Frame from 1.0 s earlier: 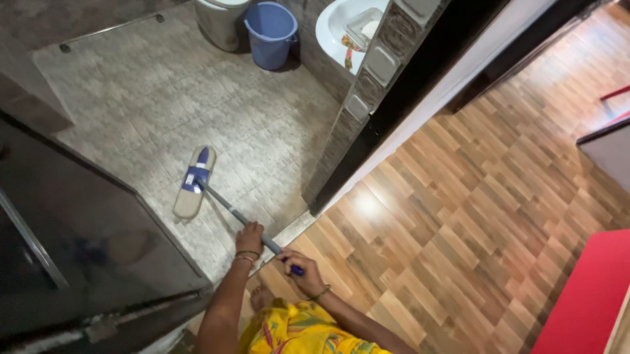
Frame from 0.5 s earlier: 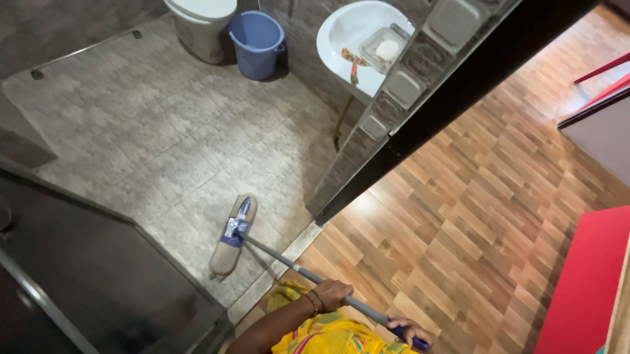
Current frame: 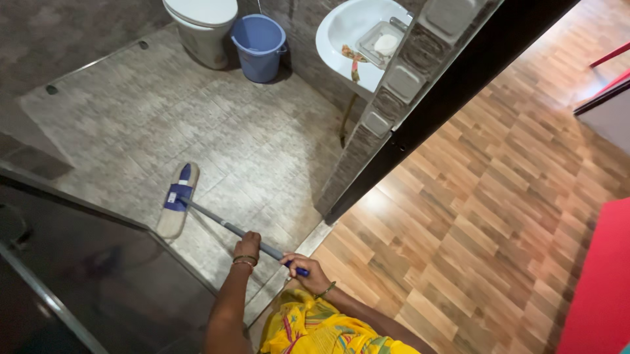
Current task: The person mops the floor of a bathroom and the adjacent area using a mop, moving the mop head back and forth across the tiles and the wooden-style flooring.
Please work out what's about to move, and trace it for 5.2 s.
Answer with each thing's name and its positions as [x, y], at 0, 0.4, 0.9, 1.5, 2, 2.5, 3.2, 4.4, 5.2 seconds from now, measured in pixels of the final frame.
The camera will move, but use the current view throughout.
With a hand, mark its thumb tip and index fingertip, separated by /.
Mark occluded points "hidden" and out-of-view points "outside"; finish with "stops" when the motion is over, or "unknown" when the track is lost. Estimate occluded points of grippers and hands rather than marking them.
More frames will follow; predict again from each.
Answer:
flat mop with grey and blue handle: [219, 220] [290, 243] [281, 213] [305, 197] [306, 209] [283, 202] [284, 225] [315, 239] [352, 264]
left hand: [260, 242]/[264, 235] [354, 277]/[353, 274] [333, 247]/[330, 244] [349, 225]/[348, 224] [367, 233]/[365, 233] [335, 214]/[337, 213] [326, 262]/[325, 262] [338, 264]/[344, 255] [379, 288]/[382, 283]
right hand: [290, 273]/[296, 274] [400, 316]/[408, 319] [367, 271]/[377, 272] [397, 240]/[399, 235] [401, 250]/[408, 252] [357, 244]/[364, 243] [350, 299]/[356, 300] [372, 302]/[377, 301] [454, 351]/[464, 350]

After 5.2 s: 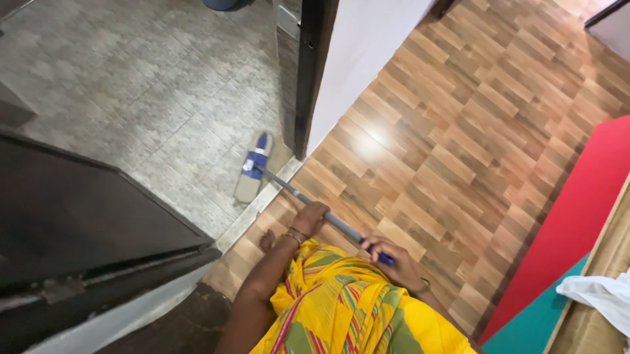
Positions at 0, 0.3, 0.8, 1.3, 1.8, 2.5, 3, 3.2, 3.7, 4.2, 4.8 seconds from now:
flat mop with grey and blue handle: [287, 188] [307, 217] [280, 223] [289, 239] [271, 229] [234, 187] [229, 176] [188, 146] [229, 165] [229, 155] [217, 143]
left hand: [323, 215]/[326, 209] [339, 245]/[338, 235] [312, 231]/[313, 226] [324, 249]/[326, 241] [310, 252]/[315, 246] [281, 216]/[282, 211] [277, 213]/[278, 208] [233, 170]/[235, 162] [288, 200]/[288, 199] [288, 187]/[287, 187] [265, 174]/[267, 166]
right hand: [368, 262]/[377, 261] [390, 301]/[391, 294] [356, 258]/[362, 257] [373, 291]/[377, 290] [360, 296]/[359, 292] [304, 251]/[307, 247] [301, 233]/[303, 233] [256, 194]/[256, 193] [305, 228]/[307, 227] [302, 218]/[308, 219] [285, 209]/[288, 208]

